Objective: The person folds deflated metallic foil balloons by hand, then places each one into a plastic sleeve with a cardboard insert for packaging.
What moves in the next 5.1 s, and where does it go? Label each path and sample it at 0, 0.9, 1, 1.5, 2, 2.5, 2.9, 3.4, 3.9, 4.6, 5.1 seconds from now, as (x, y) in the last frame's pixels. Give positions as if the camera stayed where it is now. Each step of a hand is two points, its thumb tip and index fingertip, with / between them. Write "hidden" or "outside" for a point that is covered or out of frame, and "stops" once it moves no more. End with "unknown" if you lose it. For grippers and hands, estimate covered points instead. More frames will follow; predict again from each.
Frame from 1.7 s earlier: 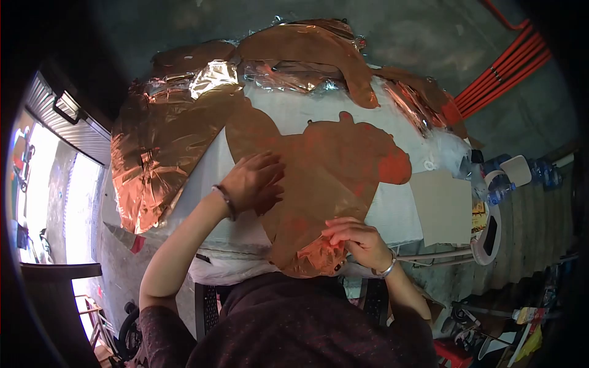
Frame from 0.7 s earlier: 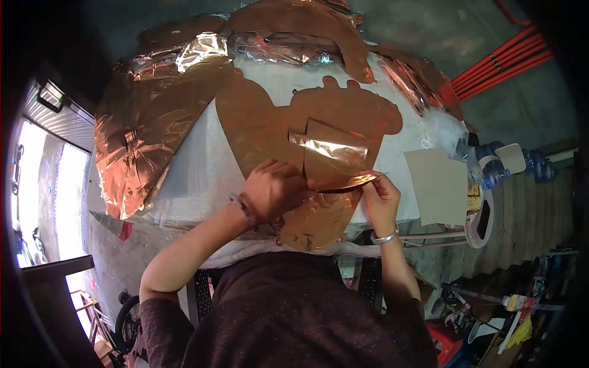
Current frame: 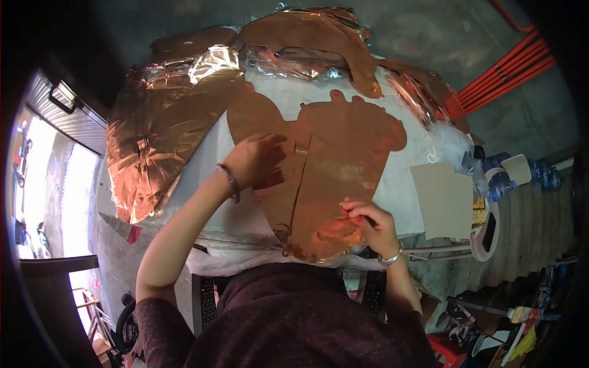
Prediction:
copper foil balloon: (339, 175) (320, 173) (320, 175) (321, 174) (321, 172) (323, 172) (320, 166) stops
left hand: (286, 159)/(285, 143) (293, 148)/(295, 121) (295, 148)/(295, 122) (302, 157)/(296, 124) (303, 160)/(297, 124) unknown
right hand: (358, 216)/(352, 214) (349, 219)/(342, 218) (348, 223)/(342, 219) (349, 224)/(341, 215) (338, 228)/(335, 222) (361, 188)/(365, 173) (343, 180)/(351, 156) (341, 182)/(342, 157) (341, 180)/(349, 151) (340, 179)/(347, 153) (336, 186)/(344, 153)

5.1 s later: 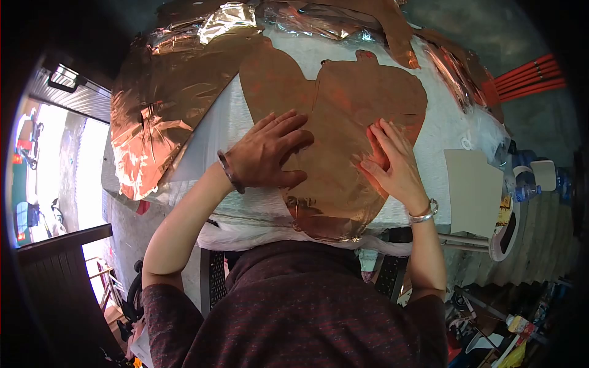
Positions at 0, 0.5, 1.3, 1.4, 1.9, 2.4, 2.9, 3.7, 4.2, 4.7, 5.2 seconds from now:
copper foil balloon: hidden hidden hidden hidden hidden hidden hidden hidden hidden (471, 61) (461, 51)
left hand: (297, 175)/(309, 138) (300, 188)/(312, 139) (313, 144)/(312, 101) (313, 144)/(311, 100) (311, 145)/(312, 99) (312, 147)/(312, 97) (310, 142)/(311, 98) (310, 144)/(317, 105) (319, 134)/(323, 92) stops

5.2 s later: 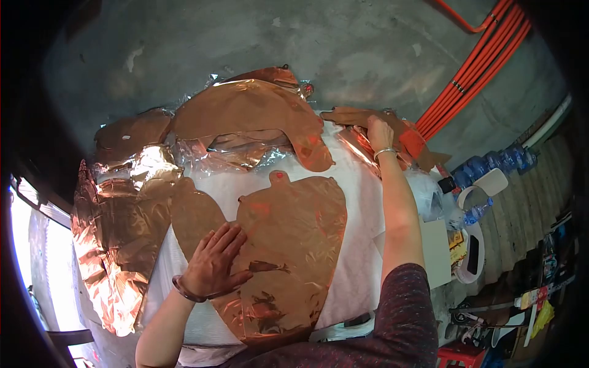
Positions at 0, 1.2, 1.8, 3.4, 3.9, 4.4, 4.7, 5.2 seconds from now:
copper foil balloon: (373, 121) (375, 136) (378, 138) (381, 151) (401, 133) (391, 145) (280, 259) (285, 257)
right hand: (370, 120)/(370, 124) (336, 146)/(344, 141) (335, 154)/(335, 138) (386, 148)/(382, 151) (439, 127)/(437, 130) (399, 136)/(395, 140) (272, 282)/(276, 287) (303, 211)/(307, 196)

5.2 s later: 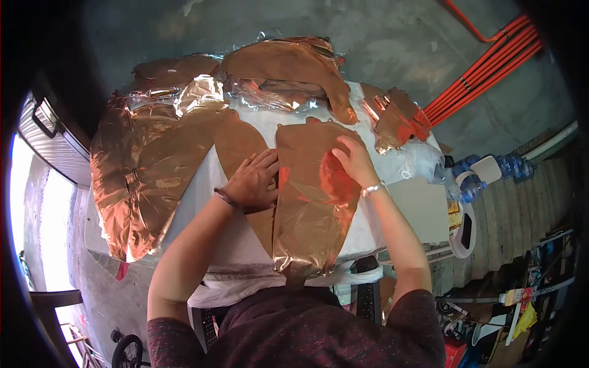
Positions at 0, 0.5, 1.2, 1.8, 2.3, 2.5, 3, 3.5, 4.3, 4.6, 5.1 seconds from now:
left hand: (281, 189)/(282, 161) (281, 188)/(284, 159) (280, 189)/(281, 156) (277, 189)/(283, 160) (281, 190)/(282, 155) (278, 189)/(282, 154) (285, 186)/(283, 158) (281, 189)/(282, 163) (283, 196)/(283, 163) (287, 200)/(286, 163) (288, 200)/(287, 163)
right hand: (335, 149)/(338, 139) (333, 133)/(343, 133) (354, 136)/(357, 136) (303, 216)/(302, 187) (291, 253)/(288, 217) (291, 253)/(288, 217) (291, 253)/(287, 217) (290, 253)/(287, 218) (295, 259)/(292, 220) (296, 259)/(292, 220) (364, 238)/(360, 226)

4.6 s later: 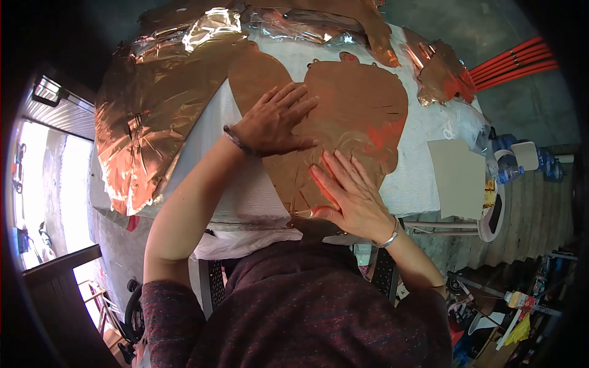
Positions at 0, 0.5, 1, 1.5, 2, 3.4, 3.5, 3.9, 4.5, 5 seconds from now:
copper foil balloon: (346, 139) (346, 139) (341, 138) (338, 139) (333, 139) (336, 136) stops
right hand: (315, 214)/(316, 167) (397, 199)/(394, 183) (383, 114)/(380, 104) (346, 82)/(357, 68) (335, 184)/(355, 152) (329, 71)/(337, 56) (329, 68)/(335, 52) (375, 73)/(368, 69) (363, 150)/(362, 141) (371, 101)/(366, 92)

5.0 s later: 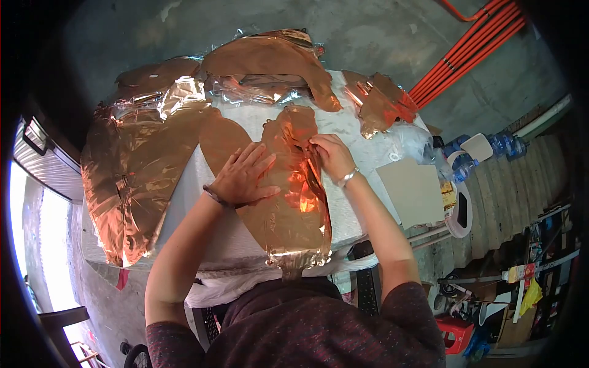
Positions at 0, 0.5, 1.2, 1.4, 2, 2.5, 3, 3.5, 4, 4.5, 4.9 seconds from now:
right hand: (319, 147)/(314, 140) (316, 162)/(309, 136) (324, 166)/(322, 169) (328, 170)/(324, 175) (321, 142)/(318, 149) (311, 127)/(315, 132) (317, 127)/(317, 132) (307, 141)/(307, 129) (301, 134)/(307, 118) (291, 138)/(288, 123) (310, 123)/(303, 115)

